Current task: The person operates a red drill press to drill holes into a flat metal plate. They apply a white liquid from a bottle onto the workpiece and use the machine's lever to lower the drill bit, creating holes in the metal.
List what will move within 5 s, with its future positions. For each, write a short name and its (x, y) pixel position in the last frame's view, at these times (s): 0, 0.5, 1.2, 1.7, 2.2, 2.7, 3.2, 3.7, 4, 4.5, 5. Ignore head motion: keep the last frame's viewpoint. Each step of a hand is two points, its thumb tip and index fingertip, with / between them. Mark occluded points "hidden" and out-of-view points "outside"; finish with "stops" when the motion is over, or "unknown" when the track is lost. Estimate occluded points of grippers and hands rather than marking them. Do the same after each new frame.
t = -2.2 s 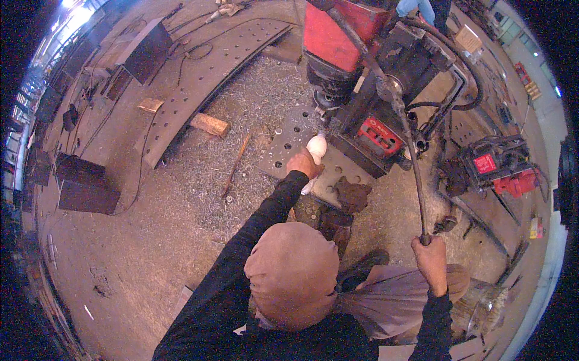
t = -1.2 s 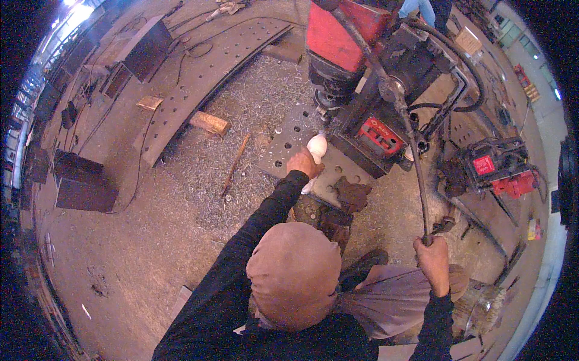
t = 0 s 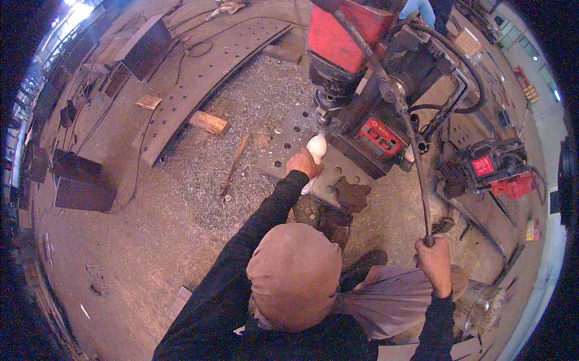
right hand: (422, 241)/(424, 251) (423, 241)/(426, 252) (421, 244)/(425, 251) (422, 240)/(425, 251) (380, 224)/(383, 232) (332, 193)/(338, 200) (384, 223)/(390, 235) (407, 235)/(412, 243) (414, 241)/(421, 250) (422, 240)/(426, 253) (424, 241)/(429, 254)

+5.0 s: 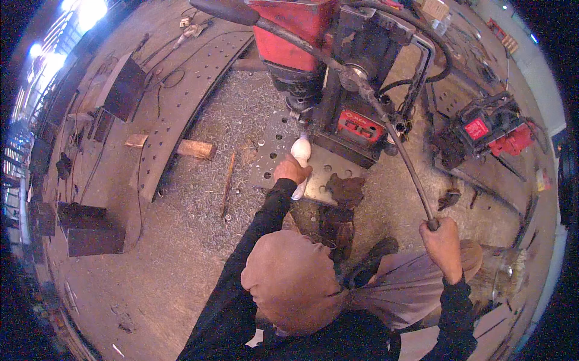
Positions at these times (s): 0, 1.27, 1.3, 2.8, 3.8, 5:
right hand: (426, 223)/(434, 235) (427, 224)/(435, 236) (427, 225)/(435, 236) (429, 223)/(436, 234) (346, 202)/(351, 208) (421, 222)/(427, 232)

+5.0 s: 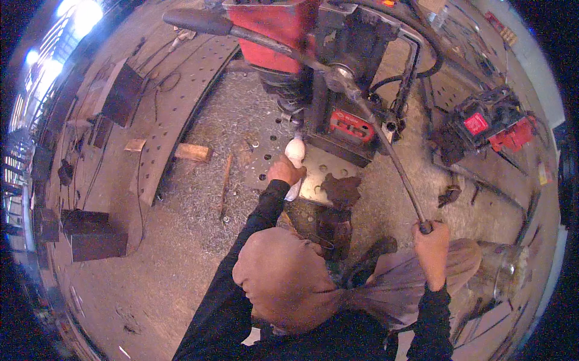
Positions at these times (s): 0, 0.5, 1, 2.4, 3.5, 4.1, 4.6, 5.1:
white plastic bottle: (294, 163) (294, 163) (292, 163) (296, 163) (243, 226) (246, 235) stops
drill press feed lever: (339, 79) (339, 79) (336, 78) (340, 79) (331, 76) (339, 79) (336, 78) (324, 78)
left hand: (303, 170)/(283, 161) (303, 169)/(283, 160) (302, 169)/(281, 159) (305, 169)/(285, 161) (244, 231)/(225, 224) outside outside/(208, 3) outside/(207, 15)
right hand: (416, 222)/(423, 233) (424, 225)/(431, 235) (424, 227)/(431, 235) (427, 227)/(435, 236) (304, 190)/(309, 199) (384, 212)/(392, 219) (404, 214)/(413, 227) (417, 227)/(428, 233)

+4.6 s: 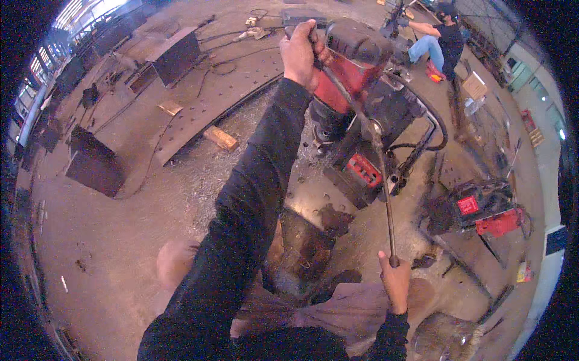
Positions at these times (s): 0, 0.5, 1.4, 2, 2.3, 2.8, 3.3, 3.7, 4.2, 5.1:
drill press feed lever: (371, 130) (363, 127) (369, 130) (379, 133) (368, 133) (378, 138) (363, 134) (359, 134) (380, 136) (384, 149)
thin wooden stick: (239, 177) (239, 177) (239, 177) (239, 177) (239, 177) (239, 177) (239, 177) (239, 177) (239, 177) (258, 179)
left hand: (310, 21)/(312, 37) (312, 27)/(308, 46) (313, 27)/(310, 43) (445, 71)/(433, 80) (488, 187)/(468, 177) (354, 217)/(355, 211) (344, 224)/(348, 221) (329, 228)/(335, 225) (261, 194)/(259, 188) (233, 203)/(235, 194)
right hand: (381, 254)/(386, 268) (389, 265)/(397, 273) (392, 265)/(397, 278) (326, 226)/(334, 225) (288, 199)/(294, 206) (293, 294)/(306, 295) (353, 194)/(369, 199) (342, 198)/(346, 203) (339, 189)/(339, 194) (332, 192)/(334, 196)

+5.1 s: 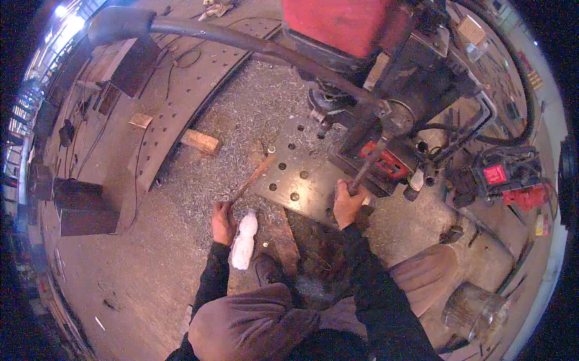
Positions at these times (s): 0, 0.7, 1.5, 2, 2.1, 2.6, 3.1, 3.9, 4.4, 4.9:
drill press feed lever: (395, 117) (390, 116) (399, 116) (394, 112) (398, 116) (397, 117) (396, 117) (396, 99) (378, 86) (381, 94)
thin wooden stick: (251, 180) (278, 141) (300, 161) (244, 140) (250, 149) (246, 151) (260, 140) (237, 170) stops
left hand: (229, 216)/(229, 205) (259, 163)/(259, 158) (276, 178)/(278, 173) (241, 157)/(238, 150) (251, 163)/(251, 156) (242, 166)/(242, 161) (249, 163)/(248, 159) (280, 244)/(279, 236) (312, 258)/(310, 252) (315, 264)/(314, 252)

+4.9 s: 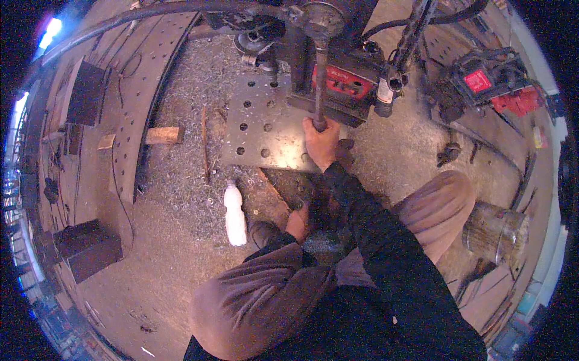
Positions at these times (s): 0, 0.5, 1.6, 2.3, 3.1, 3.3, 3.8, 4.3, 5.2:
drill press feed lever: (322, 20) (327, 22) (333, 72) (337, 74) (340, 71) (342, 69) (341, 70) (348, 66) (349, 62)
small dark metal tool: (302, 204) (275, 208) (262, 103) (273, 105) (275, 102) (275, 100) (275, 101) (275, 95) (275, 92)
left hand: (314, 218)/(309, 205) (285, 207)/(275, 195) (270, 105)/(259, 100) (279, 102)/(270, 105) (281, 103)/(272, 102) (281, 100)/(273, 101) (281, 101)/(271, 102) (282, 101)/(273, 102) (281, 99)/(272, 106)
right hand: (304, 119)/(307, 126) (307, 120)/(309, 127) (285, 127)/(290, 125) (288, 124)/(295, 123) (287, 126)/(294, 127) (288, 125)/(298, 124) (285, 126)/(293, 125) (285, 126)/(300, 126) (290, 120)/(296, 125)

